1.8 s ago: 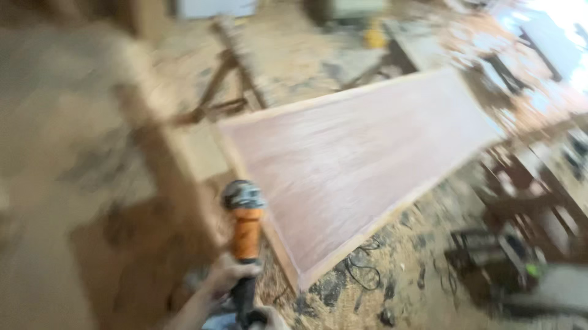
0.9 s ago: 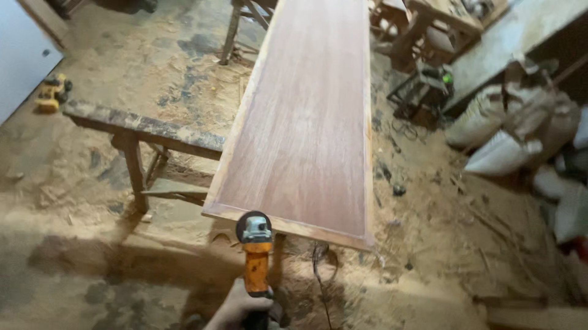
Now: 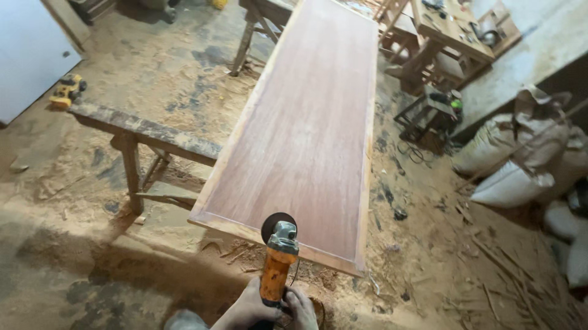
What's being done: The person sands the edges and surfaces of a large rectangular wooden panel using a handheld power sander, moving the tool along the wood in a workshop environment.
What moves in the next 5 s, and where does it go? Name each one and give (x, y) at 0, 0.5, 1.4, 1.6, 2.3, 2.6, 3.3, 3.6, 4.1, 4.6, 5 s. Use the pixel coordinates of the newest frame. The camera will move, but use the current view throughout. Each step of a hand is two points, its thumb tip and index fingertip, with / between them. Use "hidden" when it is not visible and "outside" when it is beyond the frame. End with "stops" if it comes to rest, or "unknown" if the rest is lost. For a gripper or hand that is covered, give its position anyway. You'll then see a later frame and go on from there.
orange angle grinder with sanding disc: (278, 263) (269, 249) (244, 284) (254, 276) (217, 258) (177, 241) (212, 256) (197, 246) (279, 271) (330, 286) (352, 296)
left hand: (283, 313)/(284, 294) (256, 296)/(264, 266) outside/(221, 296) (224, 321)/(237, 287) (196, 289)/(200, 248) (172, 268)/(169, 240) (193, 283)/(198, 258) (194, 267)/(190, 245) (277, 296)/(268, 270) (334, 315)/(314, 283) (355, 320)/(340, 291)
right hand: (289, 293)/(281, 285) (277, 256)/(264, 253) (258, 278)/(247, 272) (270, 271)/(258, 265) (219, 253)/(217, 254) (170, 234)/(173, 241) (210, 247)/(210, 254) (189, 241)/(193, 252) (274, 265)/(274, 269) (327, 279)/(325, 283) (353, 290)/(348, 294)

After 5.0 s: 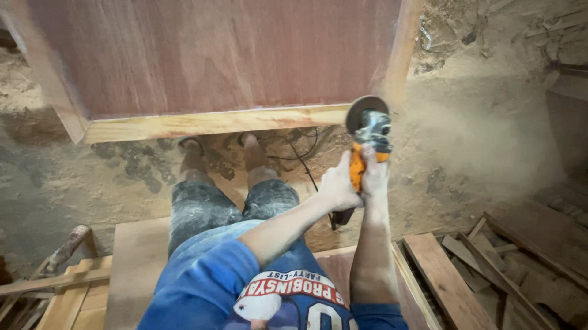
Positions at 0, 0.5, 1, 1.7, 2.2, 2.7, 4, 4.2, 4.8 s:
orange angle grinder with sanding disc: (367, 156) (330, 152) (231, 158) (157, 174) (265, 170) (160, 176) (384, 157) (393, 154) (360, 154)
left hand: (365, 198)/(348, 152) (325, 199)/(307, 146) (238, 204)/(210, 156) (190, 212)/(173, 179) (251, 219)/(246, 166) (197, 213)/(183, 180) (380, 201)/(366, 155) (380, 198)/(375, 150) (364, 197)/(349, 153)
right hand: (368, 147)/(362, 146) (330, 144)/(329, 138) (216, 150)/(224, 149) (128, 177)/(148, 171) (260, 159)/(264, 155) (128, 181)/(149, 170) (383, 149)/(378, 148) (395, 144)/(388, 142) (353, 149)/(351, 148)

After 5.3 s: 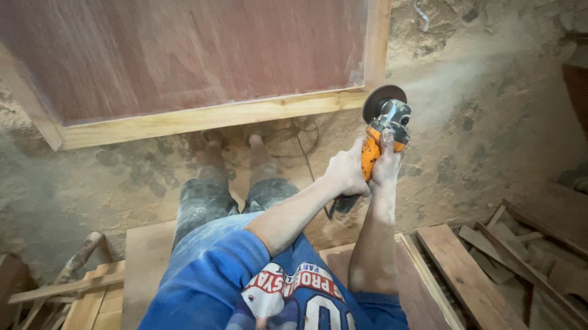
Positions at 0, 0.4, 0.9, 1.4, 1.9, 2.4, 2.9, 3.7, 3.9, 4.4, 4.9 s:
orange angle grinder with sanding disc: (379, 143) (318, 146) (331, 144) (363, 136) (273, 146) (175, 154) (96, 173) (283, 156) (315, 149) (369, 138) (249, 150)
left hand: (369, 191)/(363, 139) (324, 189)/(305, 144) (345, 190)/(321, 148) (352, 190)/(344, 136) (270, 198)/(256, 145) (188, 205)/(166, 153) (141, 206)/(126, 175) (274, 207)/(262, 157) (307, 201)/(295, 151) (343, 192)/(347, 136) (258, 202)/(234, 158)
right hand: (390, 132)/(379, 131) (306, 139)/(310, 138) (319, 138)/(324, 141) (369, 125)/(362, 125) (267, 135)/(269, 131) (151, 148)/(167, 143) (56, 180)/(79, 167) (279, 147)/(283, 144) (314, 141)/(315, 138) (385, 128)/(366, 126) (236, 144)/(242, 140)

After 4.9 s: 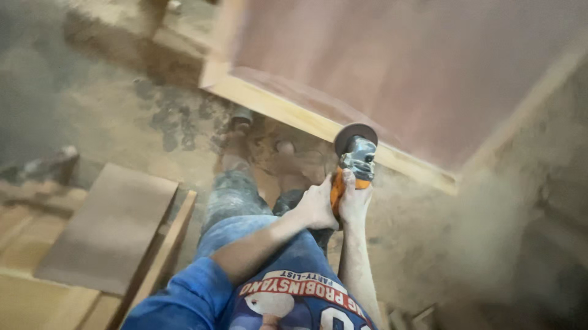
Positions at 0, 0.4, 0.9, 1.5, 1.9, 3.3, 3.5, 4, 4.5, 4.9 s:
orange angle grinder with sanding disc: (352, 181) (285, 151) (255, 100) (257, 106) (274, 54) (254, 61) (235, 107) (225, 124) (281, 161) (238, 143)
left hand: (339, 226)/(329, 177) (300, 191)/(278, 154) (281, 137)/(251, 109) (298, 125)/(269, 101) (308, 102)/(288, 70) (294, 101)/(266, 75) (278, 122)/(244, 96) (254, 163)/(239, 126) (251, 201)/(262, 152) (219, 187)/(222, 134)
right hand: (348, 171)/(347, 168) (273, 148)/(277, 143) (247, 101)/(255, 98) (241, 108)/(249, 103) (251, 44)/(257, 42) (228, 59)/(236, 58) (220, 117)/(228, 107) (199, 122)/(215, 119) (279, 151)/(282, 151) (230, 133)/(233, 132)

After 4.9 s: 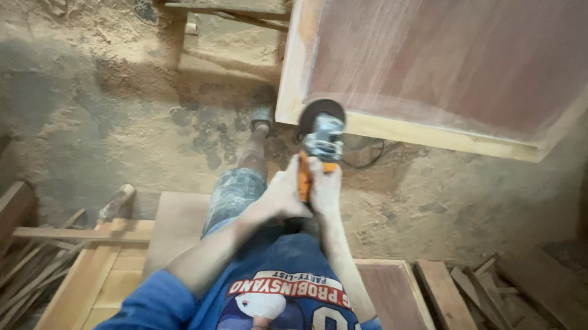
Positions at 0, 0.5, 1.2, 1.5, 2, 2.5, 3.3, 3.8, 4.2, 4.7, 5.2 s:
orange angle grinder with sanding disc: (319, 165) (353, 171) (427, 175) (404, 162) (351, 158) (322, 161) (363, 174) (433, 184) (476, 186) (518, 188) (482, 169)
left hand: (313, 210)/(299, 158) (353, 211)/(341, 163) (406, 220)/(405, 170) (386, 210)/(379, 158) (344, 206)/(331, 154) (327, 204)/(309, 155) (364, 216)/(345, 166) (441, 225)/(421, 178) (478, 227)/(457, 182) (506, 228)/(498, 181) (472, 213)/(459, 162)
right hand: (312, 159)/(310, 155) (346, 163)/(343, 161) (436, 169)/(422, 164) (406, 156)/(397, 152) (345, 150)/(343, 146) (310, 155)/(315, 152) (355, 167)/(355, 163) (430, 179)/(426, 174) (475, 179)/(466, 175) (528, 184)/(507, 178) (487, 165)/(472, 159)

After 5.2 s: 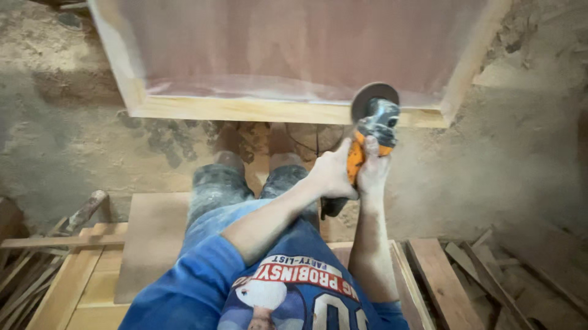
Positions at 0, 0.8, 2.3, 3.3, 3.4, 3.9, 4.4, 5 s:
orange angle grinder with sanding disc: (369, 146) (302, 154) (296, 146) (312, 164) (322, 165) (381, 161) (369, 166) (405, 166)
left hand: (358, 195)/(347, 141) (312, 200)/(298, 157) (292, 197)/(280, 143) (314, 206)/(300, 159) (321, 208)/(309, 161) (365, 208)/(358, 155) (375, 204)/(363, 166) (398, 209)/(386, 164)
right hand: (371, 141)/(365, 135) (288, 151)/(297, 147) (289, 138)/(291, 133) (302, 157)/(305, 151) (313, 158)/(315, 151) (385, 155)/(376, 154) (359, 161)/(358, 160) (408, 159)/(402, 152)

